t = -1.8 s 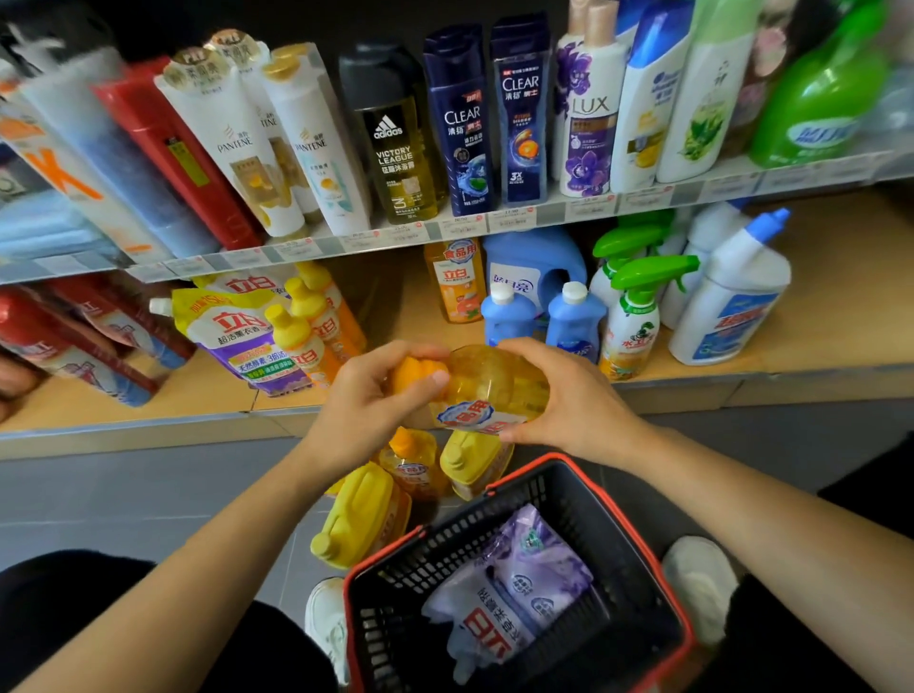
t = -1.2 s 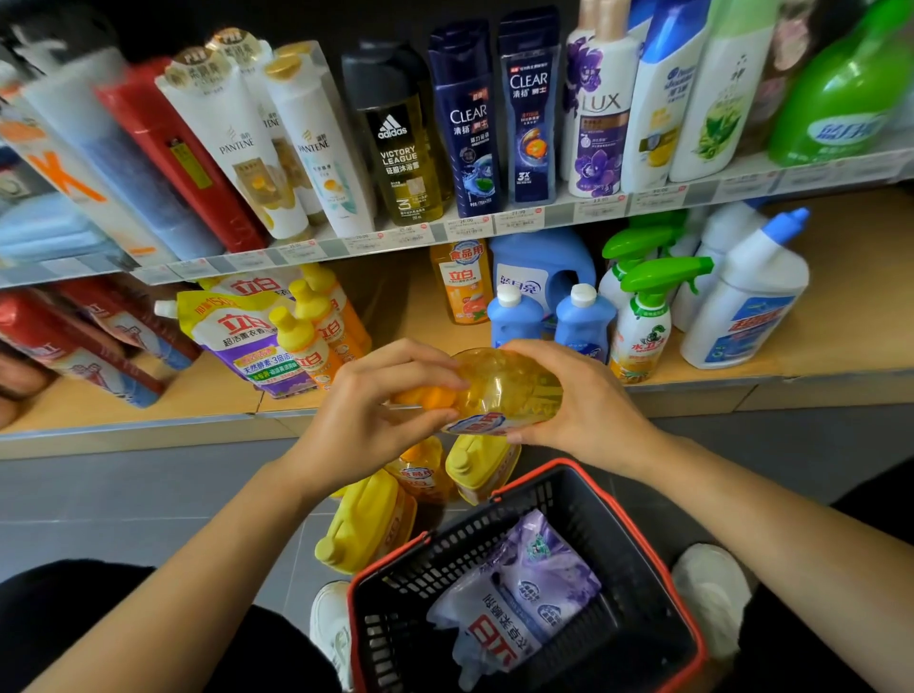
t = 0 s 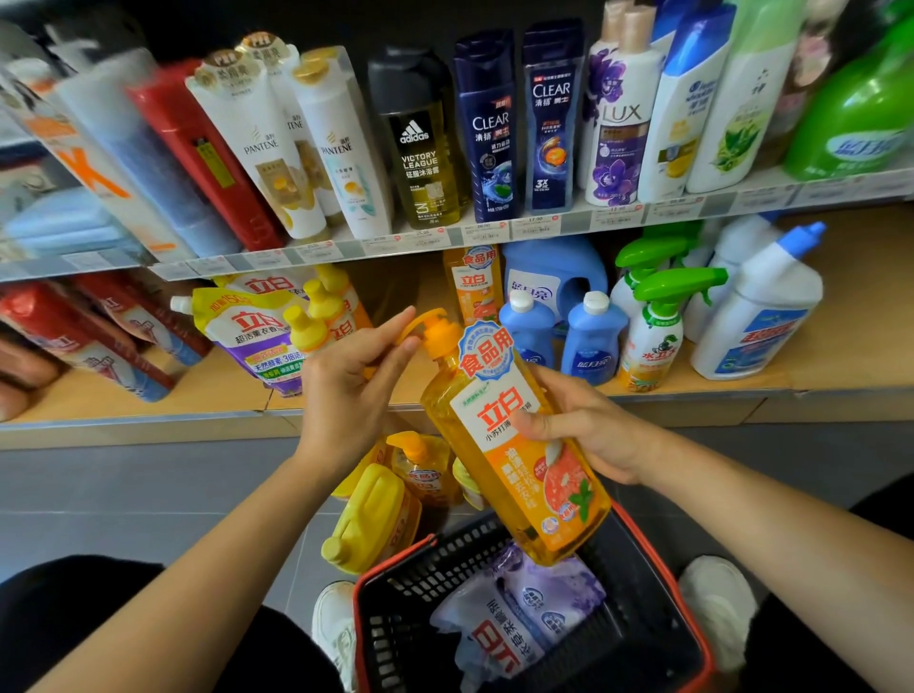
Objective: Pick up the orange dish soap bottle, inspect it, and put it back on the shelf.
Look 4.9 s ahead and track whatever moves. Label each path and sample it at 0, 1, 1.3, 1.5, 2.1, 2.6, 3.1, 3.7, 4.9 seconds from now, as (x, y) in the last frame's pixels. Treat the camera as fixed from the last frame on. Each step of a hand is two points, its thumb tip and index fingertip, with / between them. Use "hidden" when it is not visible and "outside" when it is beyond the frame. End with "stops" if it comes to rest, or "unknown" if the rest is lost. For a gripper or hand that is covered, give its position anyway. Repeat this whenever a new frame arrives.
orange dish soap pump bottle: (514, 440) (516, 411) (522, 383) (511, 376) (509, 433) (505, 440) (498, 424) (518, 400) (521, 410)
left hand: (411, 342)/(405, 303) (474, 402)/(455, 342) (525, 472)/(512, 424) (507, 452)/(479, 406) (510, 470)/(490, 392) (519, 450)/(507, 397) (466, 397)/(483, 362) (481, 413)/(480, 375) (452, 388)/(472, 369)
right hand: (509, 421)/(490, 383) (509, 394)/(511, 360) (529, 361)/(522, 338) (535, 358)/(519, 356) (528, 475)/(500, 370) (525, 485)/(501, 404) (512, 463)/(494, 386) (514, 440)/(511, 366) (513, 435)/(514, 361)

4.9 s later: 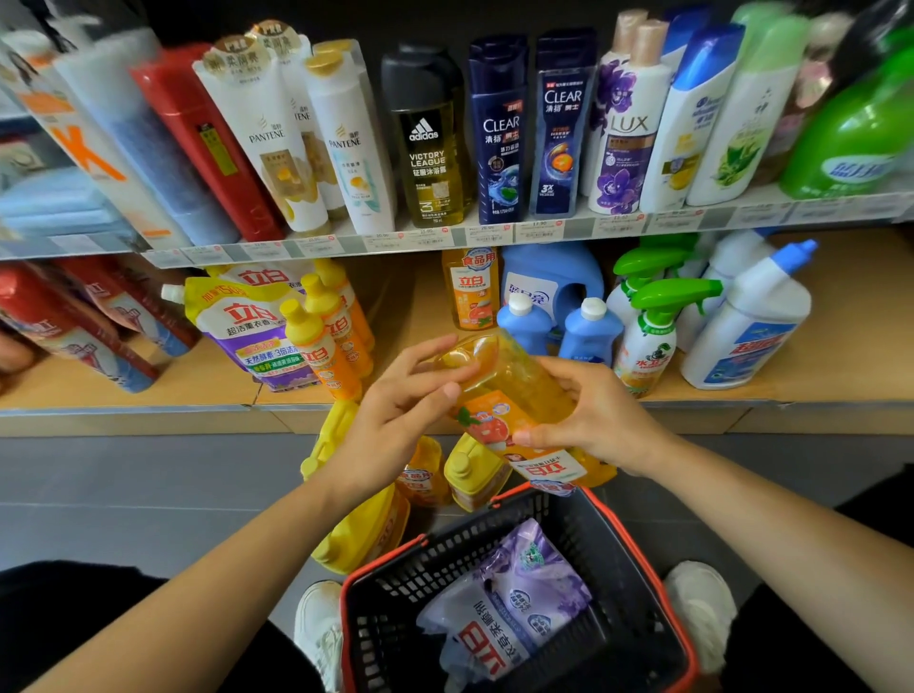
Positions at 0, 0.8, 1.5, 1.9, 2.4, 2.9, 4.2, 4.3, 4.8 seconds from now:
orange dish soap pump bottle: (521, 412) (519, 388) (492, 376) (444, 415) (395, 453) (385, 476) (427, 533) stops
black shopping basket with red rim: (514, 600) (514, 600) (514, 600) (514, 600) (522, 635) (529, 665) (516, 634) stops
left hand: (455, 387)/(475, 369) (515, 485)/(503, 440) (435, 459)/(435, 444) (373, 434)/(374, 426) (369, 426)/(349, 418) (367, 444)/(356, 414) (446, 424)/(447, 426) (453, 386)/(456, 386) (482, 297)/(442, 278)
right hand: (513, 437)/(514, 363) (524, 390)/(528, 351) (515, 374)/(550, 334) (486, 434)/(497, 421) (491, 521)/(487, 490) (520, 524)/(510, 523) (521, 368)/(513, 330) (519, 354)/(513, 307) (517, 310)/(514, 296)

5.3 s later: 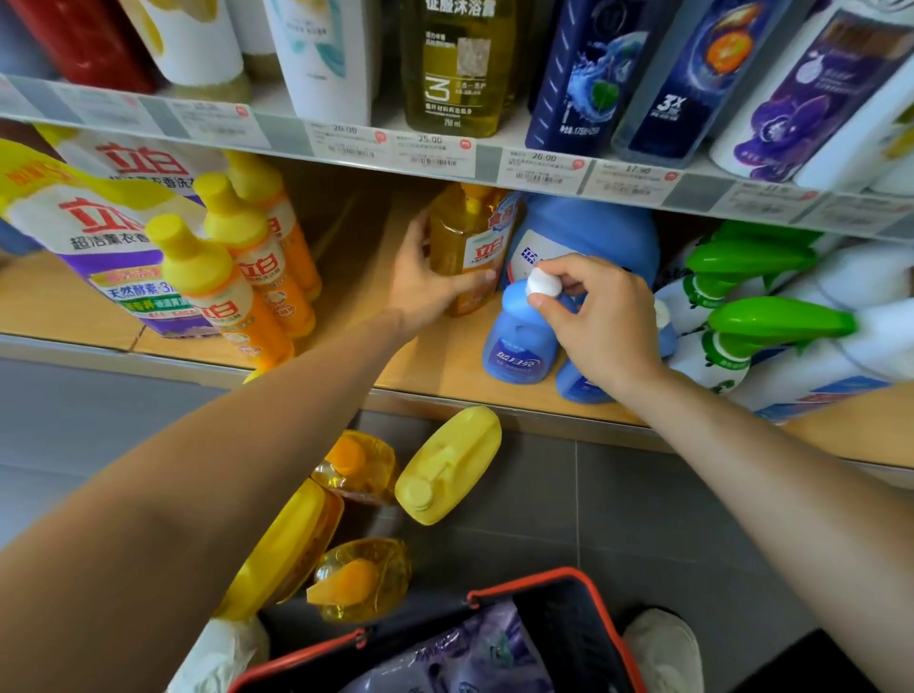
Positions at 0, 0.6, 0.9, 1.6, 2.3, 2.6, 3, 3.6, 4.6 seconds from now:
orange dish soap pump bottle: (468, 250) (429, 310) (387, 344) outside outside outside outside outside outside
small blue bottle with white cap: (524, 333) (539, 352) (574, 397) stops
left hand: (491, 272)/(441, 220) (441, 331)/(411, 282) (404, 365)/(377, 285) outside/(479, 525) (465, 648)/(461, 601) (441, 563)/(430, 574) (476, 665)/(490, 560) (418, 580)/(428, 417) (364, 527)/(400, 445)
right hand: (537, 295)/(539, 276) (539, 289)/(540, 275) (533, 321)/(541, 270) outside/(524, 497) (453, 676)/(470, 505) (454, 659)/(471, 500) (483, 690)/(493, 500) outside/(478, 495) (535, 650)/(463, 556)

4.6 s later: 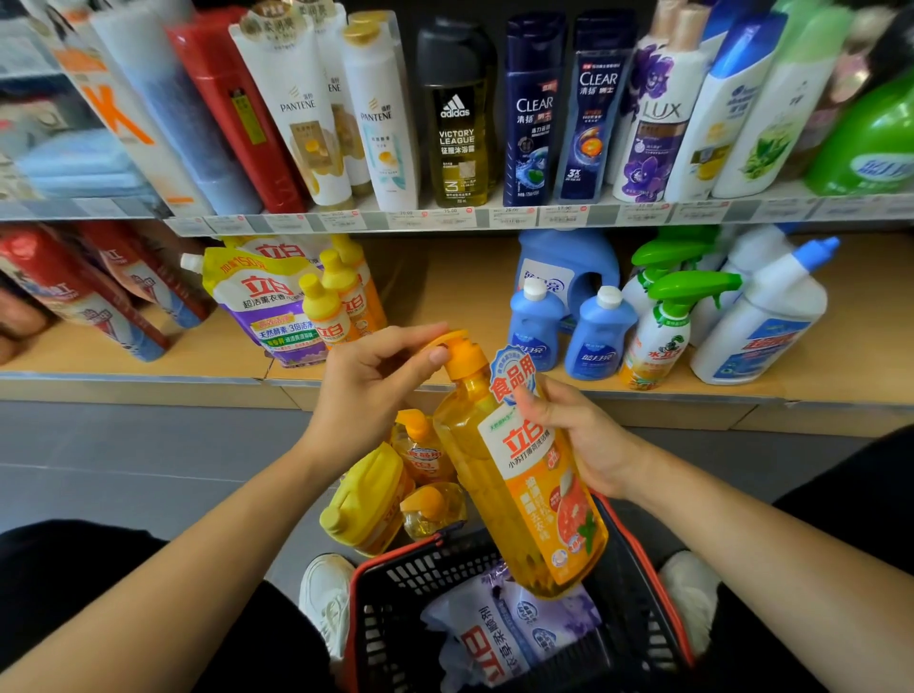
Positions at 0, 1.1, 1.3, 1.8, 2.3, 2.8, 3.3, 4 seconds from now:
orange dish soap pump bottle: (521, 479) (521, 402) (523, 385) (499, 382) (502, 410) (488, 416) (503, 397) (486, 407)
left hand: (438, 349)/(448, 318) (506, 464)/(496, 401) (512, 466)/(493, 412) (490, 437)/(446, 380) (506, 431)/(492, 373) (454, 378)/(475, 360) (463, 400)/(473, 354) (444, 375)/(444, 348)
right hand: (508, 385)/(483, 384) (531, 354)/(532, 336) (554, 334)/(544, 320) (565, 342)/(590, 322) (512, 461)/(517, 372) (499, 460)/(508, 372) (494, 435)/(514, 364) (493, 448)/(506, 369)

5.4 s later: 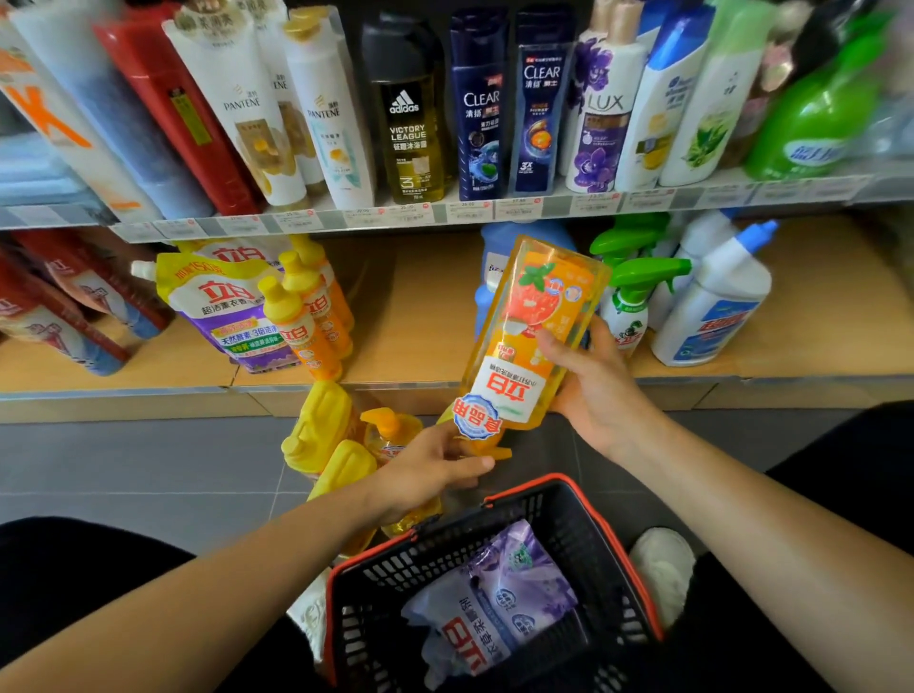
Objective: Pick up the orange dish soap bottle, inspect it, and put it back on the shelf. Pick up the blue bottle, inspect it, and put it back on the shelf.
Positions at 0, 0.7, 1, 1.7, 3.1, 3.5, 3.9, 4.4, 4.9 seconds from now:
orange dish soap pump bottle: (528, 343) (561, 368) (514, 428) (473, 479) stops
small blue bottle with white cap: (486, 304) (486, 304) (486, 304) (486, 304) (442, 358) (450, 359) (466, 337) (469, 334) (496, 316)
black shopping basket with red rim: (490, 597) (490, 597) (490, 597) (493, 604) (497, 573) stops
left hand: (493, 462)/(493, 434) (522, 366)/(509, 344) (526, 403)/(522, 385) (465, 451)/(461, 441) (460, 410)/(438, 345) (474, 398)/(442, 355) (487, 368)/(457, 342) (474, 362)/(485, 349) (516, 356)/(481, 317)
right hand: (536, 338)/(546, 315) (591, 380)/(561, 418) (546, 477)/(549, 458) (540, 490)/(545, 480) (471, 320)/(463, 306) (484, 304)/(493, 308) (499, 267)/(522, 292) (502, 251)/(513, 269) (528, 247)/(553, 275)

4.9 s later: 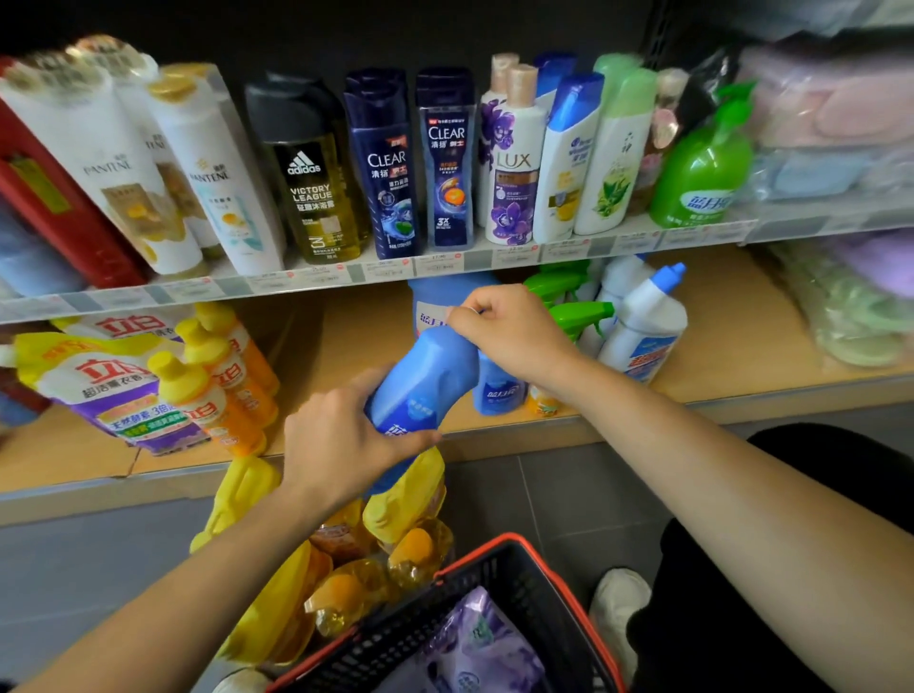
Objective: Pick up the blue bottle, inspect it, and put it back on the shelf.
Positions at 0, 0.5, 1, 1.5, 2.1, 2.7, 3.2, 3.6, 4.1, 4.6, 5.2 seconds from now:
small blue bottle with white cap: (418, 393) (410, 385) (410, 381) (405, 367) (367, 350) (432, 380) (411, 401) (406, 393) (380, 372) (381, 381) (395, 362)
left hand: (446, 431)/(407, 387) (443, 428)/(399, 374) (428, 423)/(394, 361) (406, 399)/(376, 342) (384, 367)/(371, 340) (387, 393)/(371, 373) (420, 446)/(396, 390) (419, 436)/(394, 365) (397, 412)/(367, 345) (398, 414)/(382, 373) (355, 362)/(335, 331)
right hand: (450, 309)/(480, 335) (462, 297)/(442, 307) (459, 307)/(471, 309) (479, 293)/(466, 301) (408, 461)/(404, 407) (427, 378)/(431, 325) (395, 393)/(402, 365) (422, 357)/(424, 350) (416, 402)/(398, 358) (439, 377)/(434, 342) (426, 417)/(442, 358)

